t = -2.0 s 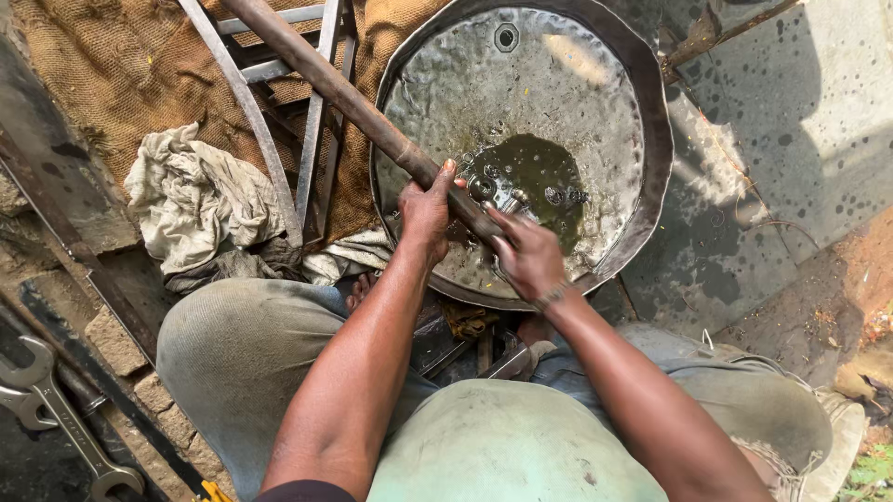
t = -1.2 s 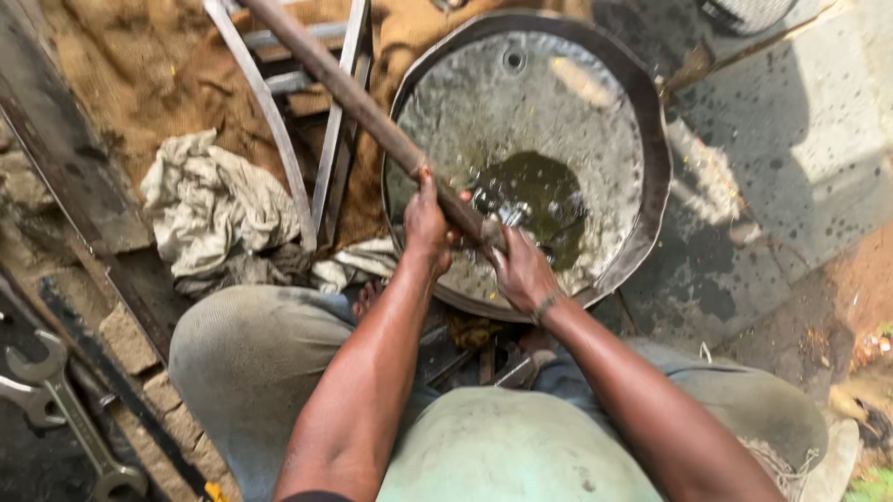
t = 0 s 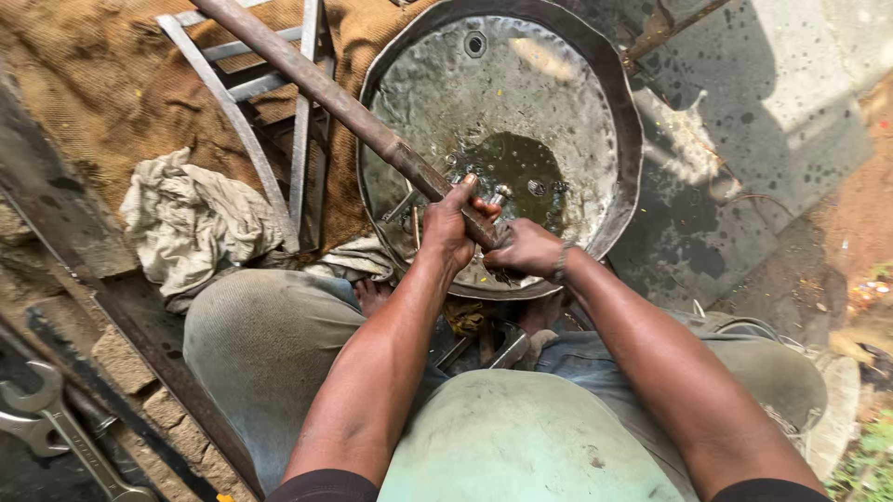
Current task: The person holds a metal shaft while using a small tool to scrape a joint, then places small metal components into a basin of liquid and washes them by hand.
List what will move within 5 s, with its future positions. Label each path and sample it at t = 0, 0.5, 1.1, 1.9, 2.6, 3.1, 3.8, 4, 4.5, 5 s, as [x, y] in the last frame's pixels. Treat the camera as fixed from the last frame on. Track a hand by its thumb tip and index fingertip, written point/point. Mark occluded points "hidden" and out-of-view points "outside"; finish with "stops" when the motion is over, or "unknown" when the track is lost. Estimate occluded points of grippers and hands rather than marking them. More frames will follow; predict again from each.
long rusty metal shaft with eye end: [324, 91] [331, 83] [337, 74] [367, 77] [372, 72] [383, 74] [380, 81] [371, 79] [366, 68] [365, 80]
small dark oily rag: [502, 238] [512, 223] [602, 235] [533, 236] [525, 247] [540, 242] [548, 228] [536, 220] [525, 236] [516, 226]
left hand: [472, 177]/[475, 188] [475, 159]/[477, 171] [482, 149]/[486, 169] [496, 147]/[494, 175] [504, 158]/[480, 174] [509, 155]/[480, 171] [506, 155]/[484, 173] [509, 154]/[494, 172] [509, 160]/[496, 169] [488, 152]/[476, 164]
right hand: [492, 263]/[498, 251] [495, 240]/[490, 241] [593, 220]/[592, 208] [547, 259]/[537, 252] [523, 261]/[533, 225] [558, 235]/[559, 228] [550, 223]/[568, 192] [530, 239]/[549, 217] [530, 246]/[516, 243] [507, 261]/[514, 211]

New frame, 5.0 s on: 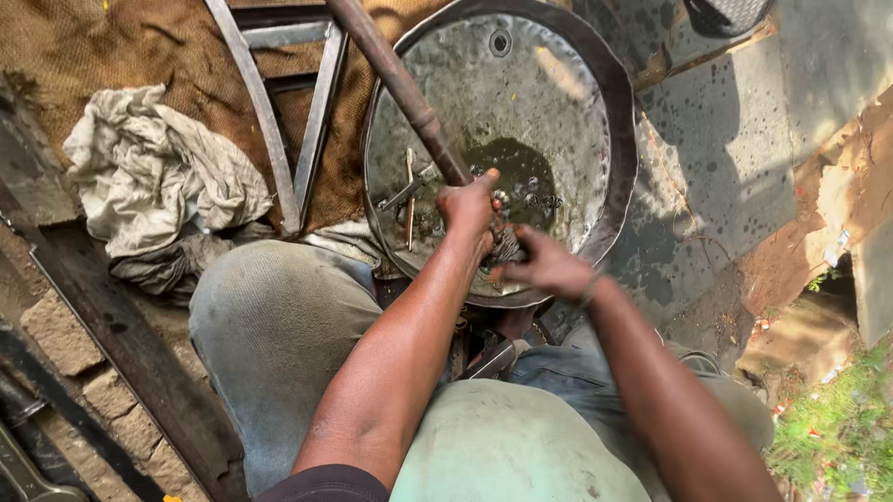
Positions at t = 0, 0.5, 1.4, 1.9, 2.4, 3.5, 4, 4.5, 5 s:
long rusty metal shaft with eye end: [389, 70] [392, 73] [394, 68] [404, 85] [415, 84] [403, 73] [403, 78] [404, 80] [397, 87]
small dark oily rag: [504, 248] [497, 251] [485, 256] [484, 261] [582, 219] [530, 262] [526, 254] [532, 258] [523, 277]
left hand: [492, 172]/[478, 181] [491, 175]/[472, 188] [485, 175]/[474, 184] [486, 180]/[483, 183] [494, 166]/[488, 178] [493, 166]/[487, 177] [493, 165]/[488, 173] [494, 158]/[489, 167] [475, 163]/[468, 172]
right hand: [491, 279]/[502, 234] [491, 253]/[509, 242] [481, 273]/[489, 258] [483, 272]/[488, 252] [598, 220]/[582, 195] [528, 240]/[520, 241] [521, 236]/[520, 234] [501, 277]/[522, 246] [523, 283]/[514, 263]

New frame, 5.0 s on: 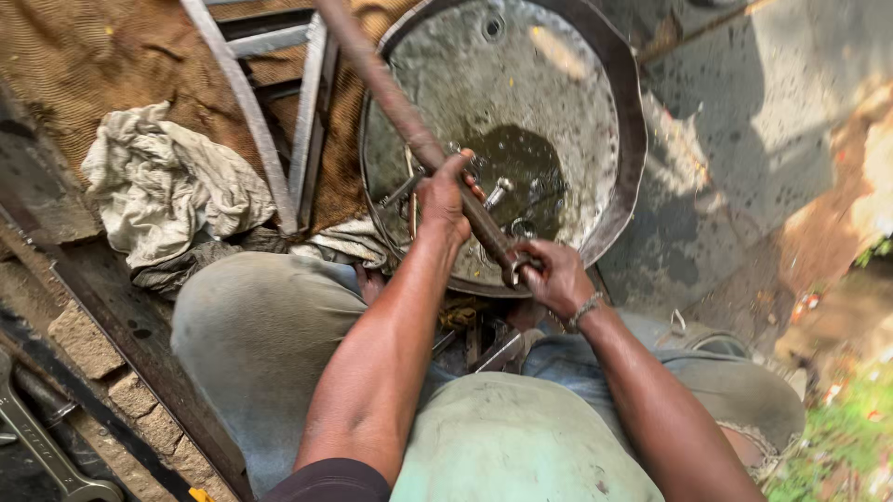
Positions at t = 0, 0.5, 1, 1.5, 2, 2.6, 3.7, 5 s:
long rusty metal shaft with eye end: [382, 86] [308, 91] [305, 71] [288, 54] [297, 68] [311, 57] [314, 79] [313, 86]
small dark oily rag: [527, 261] [537, 223] [536, 192] [512, 184] [534, 215] [515, 252] [520, 273] [508, 273]
left hand: [468, 152]/[463, 162] [487, 191]/[484, 194] [486, 216]/[477, 216] [475, 195]/[463, 202] [462, 194]/[459, 197] [480, 201]/[479, 207] [477, 213]/[479, 216] [467, 206]/[465, 217]
right hand: [528, 268]/[516, 248] [528, 240]/[528, 220] [526, 184]/[521, 178] [508, 199]/[517, 173] [551, 205]/[538, 186] [521, 266]/[505, 244] [504, 263]/[512, 271] [491, 291]/[503, 282]

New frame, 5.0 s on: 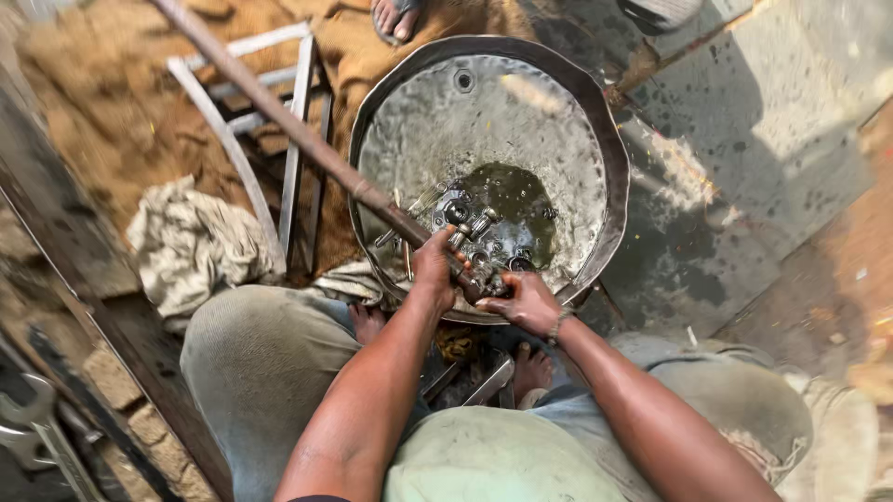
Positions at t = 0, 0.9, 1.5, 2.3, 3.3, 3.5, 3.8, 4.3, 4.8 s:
long rusty metal shaft with eye end: [296, 130] [273, 121] [225, 64] [266, 97] [283, 110] [291, 109] [282, 108] [285, 110] [276, 114]
small dark oily rag: [495, 284] [452, 287] [455, 265] [461, 230] [487, 256] [463, 251] [462, 256] [465, 260] [455, 257]
left hand: [449, 224]/[451, 234] [430, 253]/[439, 266] [453, 231]/[460, 236] [451, 208]/[472, 221] [456, 209]/[469, 219] [454, 206]/[466, 217] [456, 209]/[462, 222] stops
right hand: [479, 304]/[492, 294] [487, 306]/[476, 303] [459, 284]/[456, 279] [471, 249]/[454, 231] [491, 250]/[509, 272] [472, 282]/[466, 257] [478, 270]/[480, 266] [478, 275]/[479, 267] [483, 275]/[447, 244]

